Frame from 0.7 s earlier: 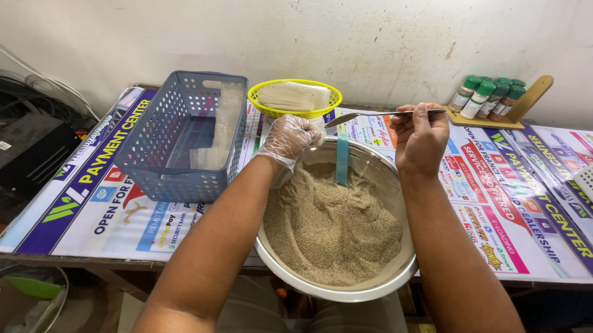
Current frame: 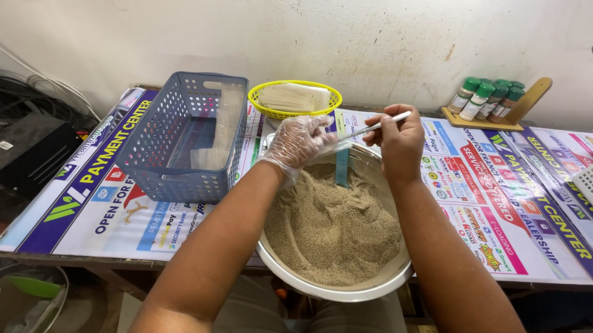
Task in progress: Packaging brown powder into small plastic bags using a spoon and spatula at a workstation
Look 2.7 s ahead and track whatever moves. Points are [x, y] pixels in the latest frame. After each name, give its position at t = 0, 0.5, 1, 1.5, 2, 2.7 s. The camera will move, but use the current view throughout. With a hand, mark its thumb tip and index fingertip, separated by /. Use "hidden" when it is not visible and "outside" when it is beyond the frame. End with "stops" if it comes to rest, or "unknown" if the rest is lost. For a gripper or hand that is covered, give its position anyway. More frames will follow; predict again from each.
metal spoon: [367, 130] [372, 124] [374, 150] stops
small clear plastic bag: [326, 137] [313, 130] [311, 124] [311, 124] [312, 122] [317, 126]
left hand: [338, 137]/[332, 124] [319, 149]/[322, 118] [316, 146]/[311, 117] [317, 144]/[310, 117] [320, 140]/[313, 120] [318, 124]/[319, 131]
right hand: [387, 114]/[389, 109] [416, 110]/[415, 105] [382, 120]/[376, 127] [353, 140]/[351, 120] [340, 146]/[339, 132] [380, 123]/[389, 105]

